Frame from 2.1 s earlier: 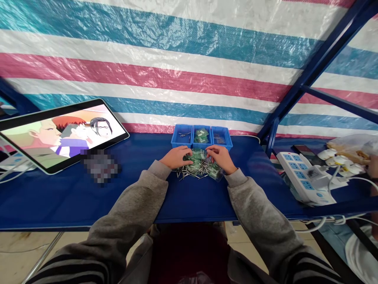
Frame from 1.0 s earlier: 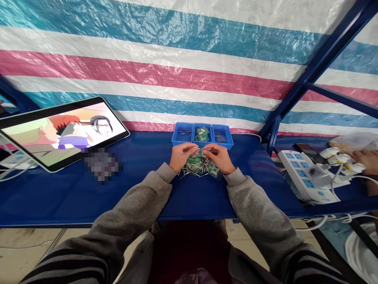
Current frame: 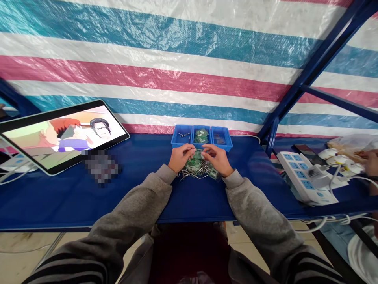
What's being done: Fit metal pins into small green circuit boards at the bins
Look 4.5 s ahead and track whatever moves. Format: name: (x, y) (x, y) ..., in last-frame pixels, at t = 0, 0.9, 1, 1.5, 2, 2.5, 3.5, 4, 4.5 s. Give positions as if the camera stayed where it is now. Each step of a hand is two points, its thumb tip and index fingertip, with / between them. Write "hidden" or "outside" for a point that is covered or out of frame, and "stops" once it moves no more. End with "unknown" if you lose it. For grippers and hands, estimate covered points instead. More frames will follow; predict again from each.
metal pin: (199, 149) (198, 150) (198, 150) (200, 150) (200, 150) (199, 150) (198, 152) (198, 151) (186, 136)
left hand: (196, 150)/(195, 151) (197, 150)/(195, 158) (196, 148)/(193, 157) (197, 150)/(196, 152) (198, 150)/(197, 150) (193, 145)/(193, 145) (197, 151)/(200, 148) (198, 153)/(197, 153) (187, 139)/(189, 134)

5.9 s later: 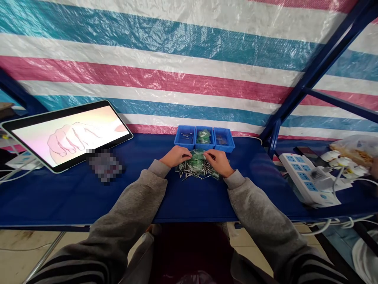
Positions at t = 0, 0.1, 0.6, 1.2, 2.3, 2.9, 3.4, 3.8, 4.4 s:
metal pin: hidden hidden (190, 158) (200, 153) stops
left hand: (191, 157)/(192, 159) (191, 157)/(193, 158) (192, 161)/(190, 161) (199, 154)/(199, 154) (199, 151)/(199, 151) (198, 147)/(198, 149) (200, 150)/(200, 146) (201, 152)/(200, 148) (199, 149)/(196, 157)

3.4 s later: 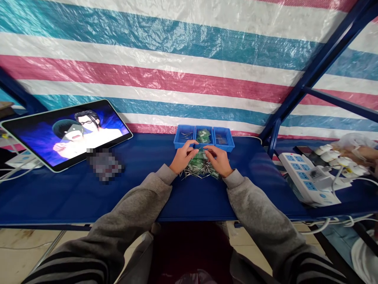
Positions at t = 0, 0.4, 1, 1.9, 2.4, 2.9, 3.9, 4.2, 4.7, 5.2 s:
left hand: (199, 150)/(199, 145) (201, 152)/(199, 147) (198, 149)/(196, 157) (198, 148)/(195, 157) (201, 151)/(200, 152) (200, 150)/(198, 153) (200, 151)/(201, 152) (200, 151)/(199, 150) (201, 151)/(199, 151) (199, 150)/(197, 156)

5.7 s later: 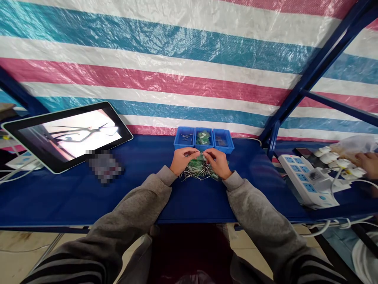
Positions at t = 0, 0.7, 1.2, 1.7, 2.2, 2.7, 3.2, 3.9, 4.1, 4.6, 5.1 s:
metal pin: (201, 152) (201, 152) (201, 153) (188, 133) hidden hidden hidden hidden hidden hidden hidden
left hand: (200, 153)/(199, 153) (199, 152)/(199, 149) (200, 153)/(200, 153) (187, 131)/(185, 139) (188, 138)/(189, 134) (197, 158)/(196, 158) (196, 153)/(195, 154) (198, 151)/(197, 151) (201, 154)/(199, 148) (198, 149)/(195, 145) (198, 150)/(197, 150)
right hand: (203, 153)/(203, 156) (205, 152)/(203, 151) (204, 153)/(203, 157) (206, 151)/(205, 159) (205, 152)/(204, 159) (205, 153)/(204, 159) (204, 152)/(204, 159) (201, 155)/(202, 160) (203, 153)/(207, 161) (205, 155)/(199, 148) (207, 152)/(201, 146)

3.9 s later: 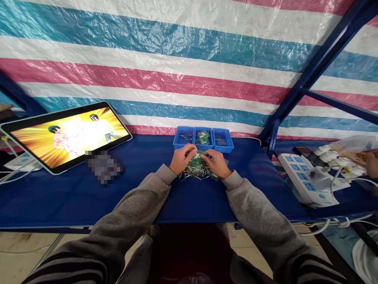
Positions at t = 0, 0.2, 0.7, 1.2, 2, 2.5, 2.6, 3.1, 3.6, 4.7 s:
right hand: (200, 155)/(202, 159) (203, 152)/(206, 161) (204, 154)/(198, 148) (207, 152)/(201, 146) (209, 152)/(203, 142) (207, 151)/(203, 146) (203, 156)/(199, 149) (206, 151)/(204, 147) (204, 151)/(205, 151) (204, 152)/(202, 150)

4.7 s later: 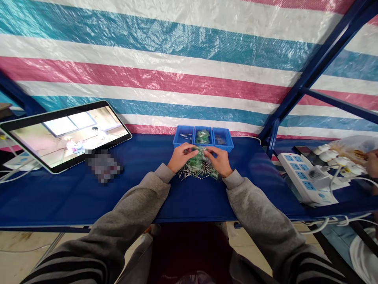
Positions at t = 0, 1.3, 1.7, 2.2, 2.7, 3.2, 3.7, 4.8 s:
small bagged green circuit board: (200, 153) (201, 151) (199, 153) (198, 153) (203, 146) (203, 139) stops
metal pin: hidden hidden hidden hidden hidden hidden (205, 160) (201, 151)
left hand: (199, 151)/(198, 149) (199, 150)/(200, 149) (199, 150)/(196, 145) (197, 148)/(197, 147) (189, 142)/(190, 152) (192, 155)/(195, 153) (196, 157)/(197, 155) (198, 151)/(198, 153)
right hand: (204, 151)/(202, 149) (205, 150)/(204, 151) (206, 151)/(202, 147) (203, 156)/(198, 152) (206, 149)/(208, 152) (210, 148)/(209, 148) (205, 159)/(206, 161) (203, 152)/(205, 153)

